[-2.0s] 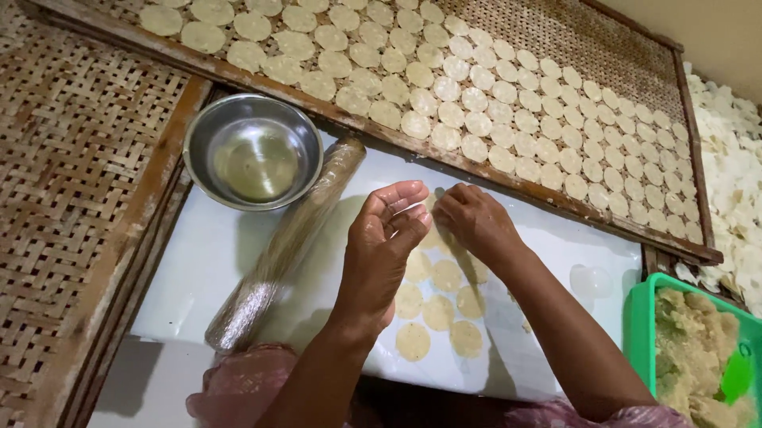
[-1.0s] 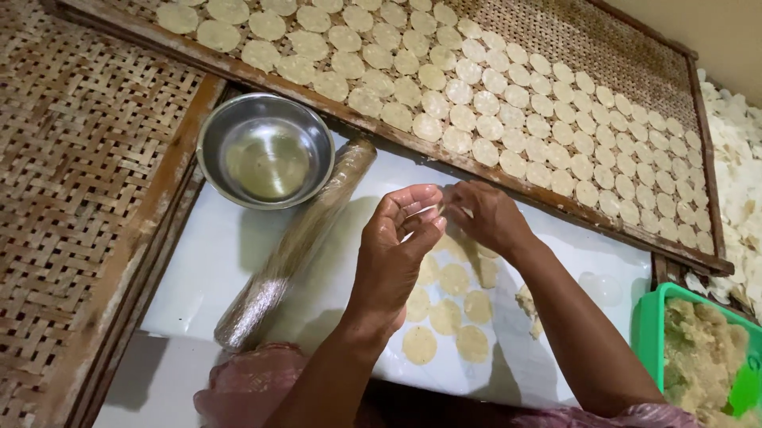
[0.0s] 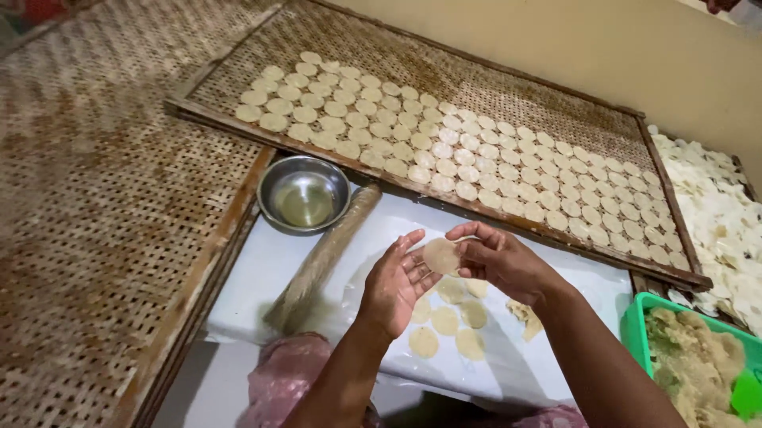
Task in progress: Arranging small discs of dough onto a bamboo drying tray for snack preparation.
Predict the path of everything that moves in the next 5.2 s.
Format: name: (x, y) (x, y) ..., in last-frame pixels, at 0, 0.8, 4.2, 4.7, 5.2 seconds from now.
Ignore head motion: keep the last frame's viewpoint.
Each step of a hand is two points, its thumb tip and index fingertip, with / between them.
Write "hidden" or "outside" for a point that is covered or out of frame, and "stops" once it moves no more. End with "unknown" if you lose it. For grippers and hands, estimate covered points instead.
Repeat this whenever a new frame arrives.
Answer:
round dough disc: (441, 254) (437, 282) (277, 71) (284, 83) (284, 83)
left hand: (399, 235)/(421, 232) (408, 278)/(423, 267) unknown
right hand: (457, 248)/(448, 235) (474, 285)/(460, 263) (288, 70)/(284, 52) (287, 79)/(274, 59) (346, 90)/(327, 73)

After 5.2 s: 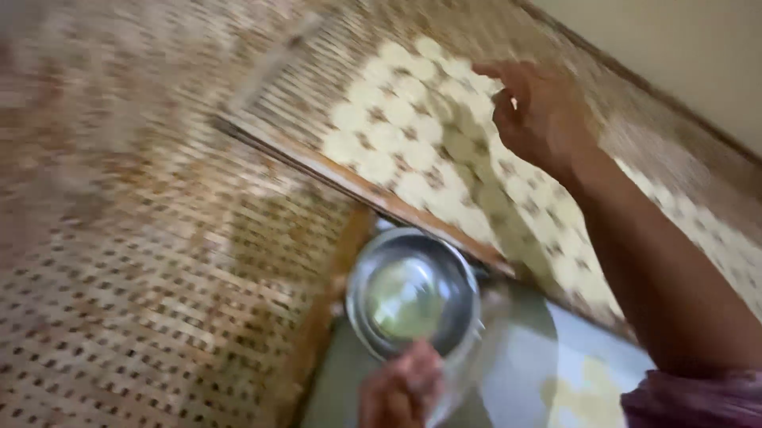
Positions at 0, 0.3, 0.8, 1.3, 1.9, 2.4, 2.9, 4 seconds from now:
round dough disc: hidden (589, 349) (589, 349) (589, 348) (584, 349) (581, 348) (468, 150) (598, 285)
left hand: (402, 371)/(413, 360) (382, 386)/(373, 370) (462, 379)/(491, 365) (483, 386)/(488, 359) (486, 390)/(494, 364) (470, 394)/(474, 371) (426, 346)/(448, 331) (401, 370)/(399, 364)
right hand: (503, 109)/(478, 76) (640, 312)/(631, 298) (613, 387)/(613, 377) (591, 362)/(596, 352) (603, 347)/(587, 347) (603, 347)/(590, 347) (497, 132)/(489, 165) (644, 285)/(619, 281)

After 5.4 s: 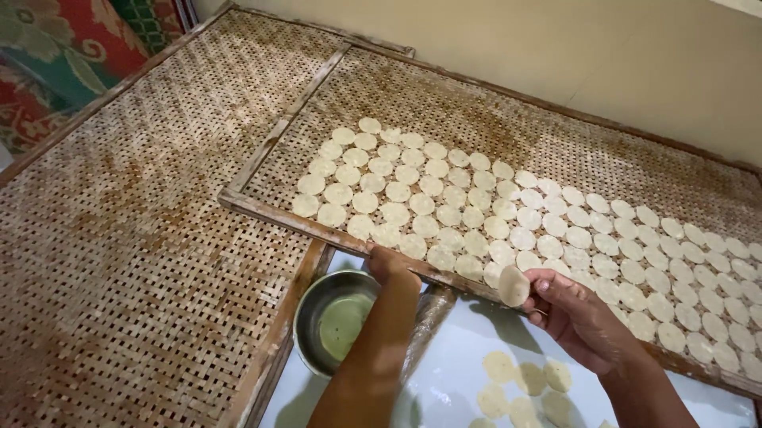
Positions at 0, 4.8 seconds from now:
round dough disc: (513, 287) (331, 124)
woven bamboo tray with dough discs: (506, 196) (491, 188)
right hand: (540, 285)/(524, 278) (356, 126)/(352, 126)

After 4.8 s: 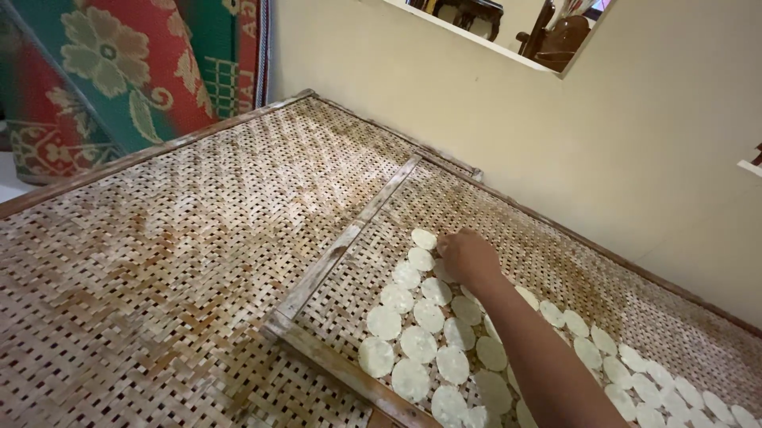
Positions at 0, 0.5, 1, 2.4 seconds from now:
round dough disc: (424, 239) (445, 245) (470, 251) (470, 251)
right hand: (452, 248)/(443, 244) (606, 383)/(583, 364) outside outside

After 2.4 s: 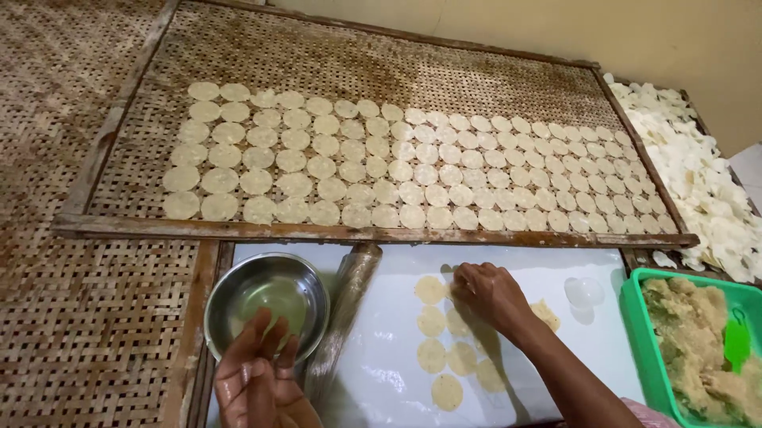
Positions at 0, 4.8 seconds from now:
round dough disc: (456, 288) (109, 208)
left hand: (258, 366)/(251, 335) (308, 280)/(301, 256)
right hand: (458, 289)/(462, 283) (121, 189)/(123, 190)

